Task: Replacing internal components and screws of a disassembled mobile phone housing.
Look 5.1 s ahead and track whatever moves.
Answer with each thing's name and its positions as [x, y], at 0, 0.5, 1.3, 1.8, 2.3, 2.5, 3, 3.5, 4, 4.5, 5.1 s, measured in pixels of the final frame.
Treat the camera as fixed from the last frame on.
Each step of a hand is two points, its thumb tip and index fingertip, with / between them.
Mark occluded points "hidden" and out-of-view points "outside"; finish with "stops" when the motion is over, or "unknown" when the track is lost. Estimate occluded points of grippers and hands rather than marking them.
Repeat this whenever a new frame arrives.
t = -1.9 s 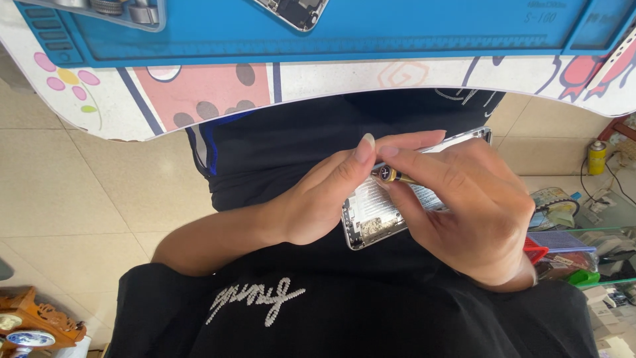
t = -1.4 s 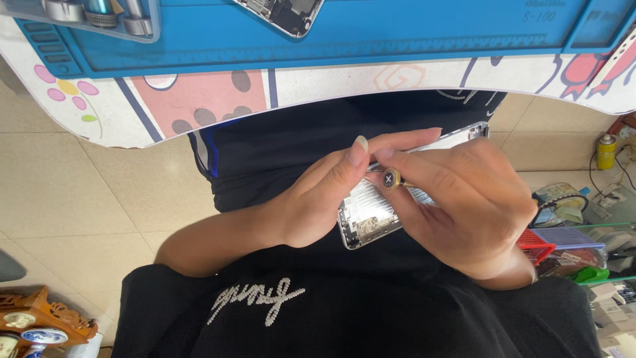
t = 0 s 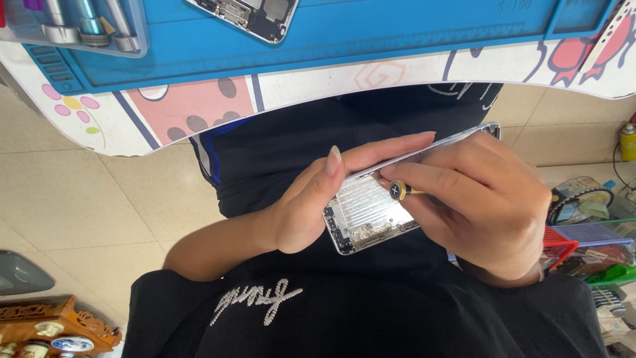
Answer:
silver phone back housing: [407, 187] [406, 186] [404, 190] [402, 185] [402, 187] [399, 186] [410, 184] [427, 185] [439, 193] [424, 164] [411, 162]
gold precision screwdriver: [407, 191] [381, 185] [374, 184] [407, 206] [397, 192] [388, 188] [497, 166] [565, 140] [616, 159] [564, 110] [542, 113]
left hand: [331, 148]/[414, 142] [341, 142]/[417, 140] [352, 144]/[420, 142] [341, 135]/[414, 140] [343, 141]/[415, 141] [341, 139]/[414, 138] [332, 145]/[410, 142] [353, 148]/[387, 144] [389, 200]/[405, 143] [348, 157]/[356, 130] [362, 144]/[359, 128]
right hand: [399, 183]/[394, 169] [385, 190]/[381, 166] [386, 185]/[378, 165] [404, 196]/[397, 185] [396, 175]/[382, 166] [392, 175]/[380, 166] [461, 158]/[474, 144] [539, 161]/[533, 157] [541, 176]/[569, 170] [511, 128]/[534, 126] [493, 131]/[517, 127]

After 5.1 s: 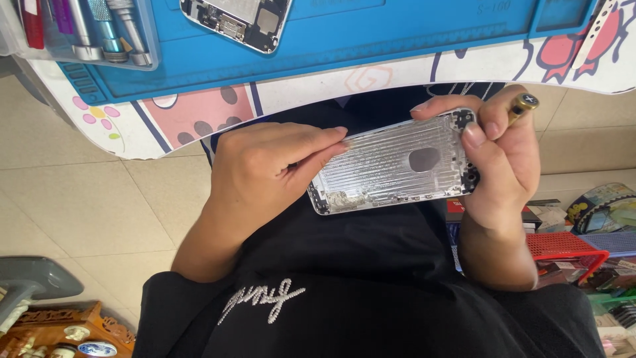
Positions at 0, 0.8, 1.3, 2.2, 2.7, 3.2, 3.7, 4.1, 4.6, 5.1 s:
silver phone back housing: [393, 162] [398, 162] [416, 184] [391, 169] [303, 130] [297, 133] [300, 132] [296, 131] [301, 126] [302, 130]
gold precision screwdriver: [517, 110] [524, 109] [522, 113] outside [446, 31] [486, 20] outside outside outside outside
left hand: [345, 146]/[341, 132] [335, 147]/[337, 133] [333, 161]/[343, 145] [310, 148]/[325, 136] [254, 124]/[263, 110] [248, 121]/[259, 109] [250, 121]/[260, 109] [250, 117]/[260, 107] stops
right hand: [472, 130]/[494, 125] [479, 131]/[497, 127] [553, 137]/[506, 137] [597, 94]/[596, 88] [436, 21]/outside [478, 5]/outside outside outside outside outside

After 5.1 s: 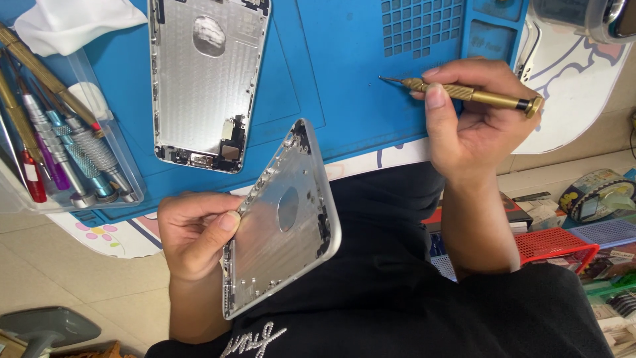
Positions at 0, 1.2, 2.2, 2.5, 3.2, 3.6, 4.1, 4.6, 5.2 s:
silver phone back housing: [279, 219] [294, 205] [301, 200] [303, 200] [283, 202] [289, 198] [298, 191] [300, 192] [305, 193]
gold precision screwdriver: [463, 93] [458, 138] [431, 146] [448, 136] [502, 86] [482, 78] [478, 75] [487, 64] [474, 105]
left hand: [230, 218]/[238, 202] [237, 216]/[244, 196] [238, 219]/[245, 200] [240, 217]/[246, 196] [230, 213]/[234, 193] [230, 209]/[233, 193] [233, 204]/[233, 189] [235, 205]/[233, 186] [237, 207]/[236, 186]
right hand: [431, 80]/[437, 72] [435, 128]/[431, 111] [432, 156]/[408, 93] [445, 156]/[446, 122] [501, 84]/[465, 80] [464, 72]/[442, 76] [457, 70]/[439, 76] [468, 64]/[446, 66] [462, 102]/[482, 94]

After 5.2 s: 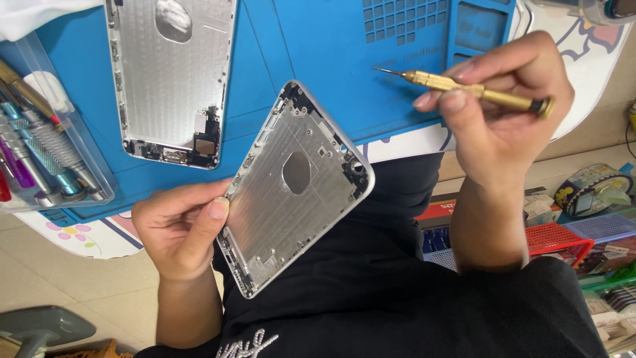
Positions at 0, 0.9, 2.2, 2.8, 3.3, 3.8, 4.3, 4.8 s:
silver phone back housing: [291, 189] [292, 181] [295, 180] [295, 180] [295, 181] [319, 172] [388, 254] [393, 285]
gold precision screwdriver: [465, 89] [413, 154] [413, 156] [405, 153] [407, 154] [478, 166] [393, 336] [389, 342]
left hand: [219, 204]/[217, 183] [217, 202]/[219, 185] [219, 201]/[218, 186] [217, 203]/[217, 186] [218, 204]/[217, 187] [235, 199]/[236, 180] [296, 264]/[303, 247] [306, 290]/[309, 277]
right hand: [452, 87]/[473, 77] [395, 137]/[416, 141] [397, 140]/[416, 146] [383, 142]/[404, 150] [386, 144]/[406, 151] [467, 154]/[495, 150] [363, 314]/[378, 330] [367, 338]/[377, 337]

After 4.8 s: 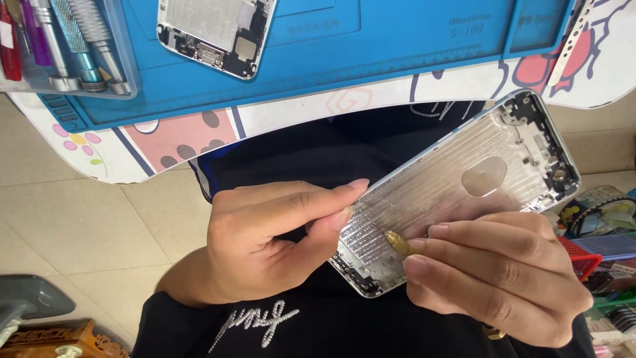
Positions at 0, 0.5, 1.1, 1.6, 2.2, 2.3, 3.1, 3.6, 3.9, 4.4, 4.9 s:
silver phone back housing: [449, 193] [451, 188] [442, 166] [441, 138] [426, 133] [429, 134] [387, 123] [310, 111] [324, 105] [378, 60] [413, 36]
gold precision screwdriver: [429, 271] [429, 259] [422, 235] [405, 212] [400, 202] [402, 202] [410, 208] [487, 68] [483, 56] [545, 57] [520, 58]
left hand: [345, 205]/[358, 178] [349, 205]/[361, 175] [341, 186]/[349, 159] [334, 167]/[337, 137] [329, 163]/[332, 135] [332, 162]/[335, 136] [291, 153]/[294, 128] [241, 145]/[235, 119] [257, 142]/[259, 117] [324, 140]/[312, 78] [344, 113]/[326, 57]
right hand: [402, 268]/[416, 263] [406, 251]/[419, 250] [398, 239]/[421, 232] [391, 217]/[416, 214] [381, 205]/[417, 178] [378, 211]/[415, 198] [391, 233]/[430, 199] [478, 58]/[490, 50] [477, 47]/[488, 33] [528, 52]/[542, 48] [527, 41]/[510, 44]

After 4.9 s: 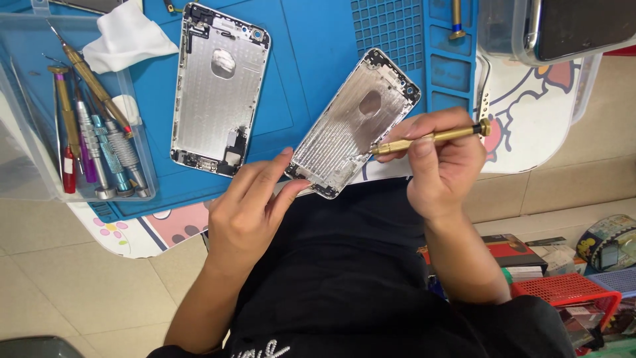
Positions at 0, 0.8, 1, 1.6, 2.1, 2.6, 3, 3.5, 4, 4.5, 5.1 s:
silver phone back housing: [353, 123] [350, 117] [350, 117] [350, 117] [350, 117] [350, 117] [350, 117] [350, 117] [352, 111] stops
gold precision screwdriver: [422, 141] [378, 166] [377, 165] [379, 163] [377, 164] [378, 162] [382, 160] [355, 175] [349, 174] stops
left hand: [307, 184]/[287, 149] [321, 184]/[306, 172] [319, 182]/[305, 173] [315, 179]/[304, 172] [318, 181]/[307, 172] [318, 178]/[307, 170] [319, 191]/[296, 161] [321, 198]/[280, 161] [326, 187]/[285, 149] stops
right hand: [422, 133]/[417, 130] [370, 168]/[371, 157] [367, 169]/[367, 156] [376, 169]/[372, 154] [366, 170]/[364, 155] [367, 168]/[365, 157] [376, 164]/[372, 154] [346, 168]/[354, 159] [339, 164]/[344, 157] [339, 167]/[344, 156] [334, 168]/[339, 159]

